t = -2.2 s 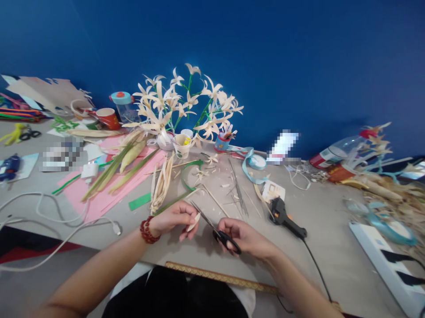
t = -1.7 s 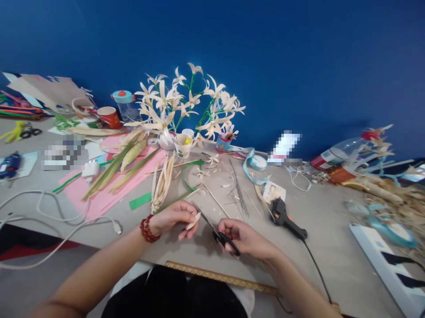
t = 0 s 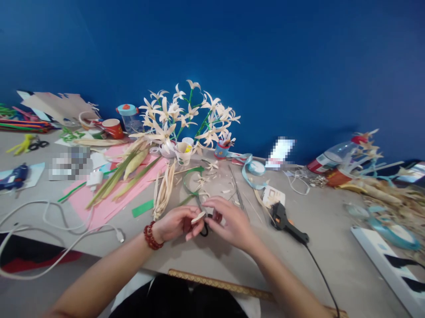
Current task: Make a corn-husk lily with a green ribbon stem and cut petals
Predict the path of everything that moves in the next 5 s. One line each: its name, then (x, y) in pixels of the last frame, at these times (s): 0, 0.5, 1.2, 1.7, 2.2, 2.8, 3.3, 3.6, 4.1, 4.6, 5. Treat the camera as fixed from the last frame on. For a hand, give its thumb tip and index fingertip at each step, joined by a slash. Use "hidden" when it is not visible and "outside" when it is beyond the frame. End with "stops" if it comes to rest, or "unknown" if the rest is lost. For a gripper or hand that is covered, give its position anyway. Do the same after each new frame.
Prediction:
small corn-husk petal: (199, 217) (204, 215) (202, 214) (203, 213) (203, 211) (200, 210) (204, 214) (202, 211) stops
left hand: (198, 215)/(195, 223) (203, 213)/(202, 219) (198, 214)/(198, 218) (201, 213)/(200, 219) (201, 212)/(200, 217) (196, 210)/(196, 216) (200, 215)/(199, 222) (198, 213)/(197, 220) (199, 213)/(198, 220) (196, 212)/(197, 215) (201, 213)/(201, 216)
right hand: (209, 217)/(203, 210) (207, 218)/(210, 221) (207, 216)/(209, 220) (207, 216)/(209, 220) (208, 213)/(209, 217) (215, 212)/(216, 216) (210, 215)/(210, 218) (209, 212)/(208, 214) (208, 214)/(208, 218) (210, 215)/(211, 221) (209, 213)/(210, 217)

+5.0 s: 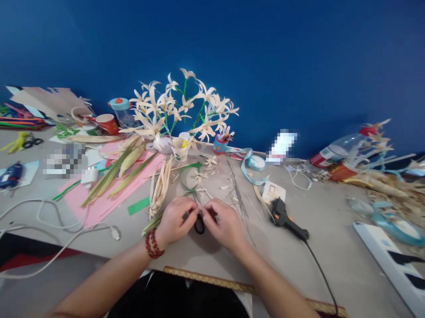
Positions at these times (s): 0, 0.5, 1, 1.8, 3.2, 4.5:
right hand: (206, 211)/(206, 216) (213, 210)/(213, 213) (206, 214)/(205, 219) (206, 212)/(207, 216) (208, 211)/(206, 215) (217, 206)/(214, 208)

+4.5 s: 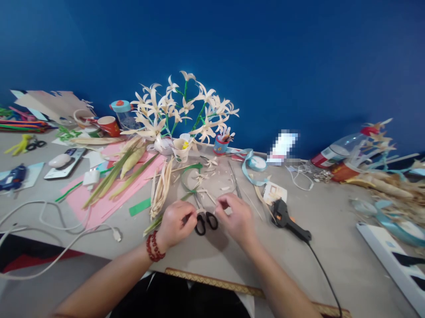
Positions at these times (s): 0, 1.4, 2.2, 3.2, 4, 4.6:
left hand: (196, 213)/(195, 222) (192, 209)/(195, 213) (193, 210)/(194, 215) (194, 209)/(193, 218) (196, 210)/(200, 214) (200, 215)/(198, 218)
right hand: (217, 207)/(215, 209) (210, 213)/(210, 218) (215, 209)/(214, 211) (206, 213)/(200, 214) (204, 215)/(205, 217) (205, 212)/(208, 216)

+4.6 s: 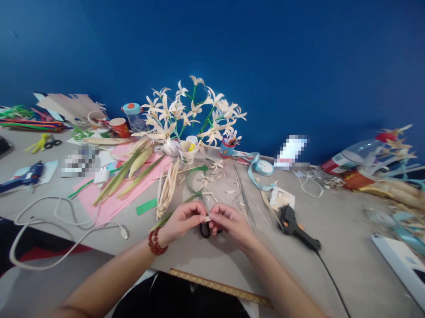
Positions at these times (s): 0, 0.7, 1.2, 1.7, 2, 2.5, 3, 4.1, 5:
black-handled scissors: (206, 221) (206, 221) (206, 221) (206, 221) (206, 221) (206, 221) (206, 221) (219, 214) (219, 210)
small corn-husk petal: (207, 218) (206, 215) (206, 218) (207, 215) (208, 221) (207, 219) (208, 223) (194, 196) (192, 192)
left hand: (205, 218)/(203, 220) (201, 211)/(203, 215) (202, 214)/(201, 218) (202, 221)/(209, 216) (201, 223)/(209, 221) (200, 219)/(208, 213) (208, 221)/(206, 221) (194, 200)/(192, 200) (193, 198)/(191, 198)
right hand: (210, 214)/(213, 219) (212, 210)/(214, 217) (209, 217)/(212, 221) (212, 212)/(212, 219) (214, 211)/(212, 219) (210, 220)/(211, 216) (209, 223)/(212, 221) (227, 223)/(229, 222) (220, 224)/(229, 219)

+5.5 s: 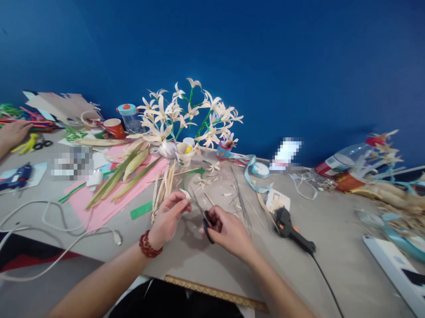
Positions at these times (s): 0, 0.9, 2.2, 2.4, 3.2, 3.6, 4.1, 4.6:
right hand: (203, 229)/(213, 223) (201, 230)/(209, 225) (200, 229)/(212, 227) (203, 225)/(214, 225) (206, 226)/(215, 223) (200, 227)/(208, 227) (198, 227)/(204, 230) (197, 228)/(204, 229)

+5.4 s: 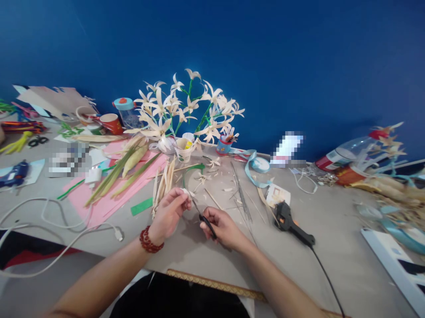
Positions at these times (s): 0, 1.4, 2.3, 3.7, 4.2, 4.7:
black-handled scissors: (201, 216) (204, 216) (205, 217) (207, 217) (207, 217) (210, 212)
small corn-husk petal: (186, 192) (187, 193) (190, 198) stops
right hand: (199, 223)/(206, 225) (202, 223)/(213, 225) (204, 227)/(213, 226) (207, 226)/(217, 225) (207, 224)/(215, 226) (207, 220)/(218, 221)

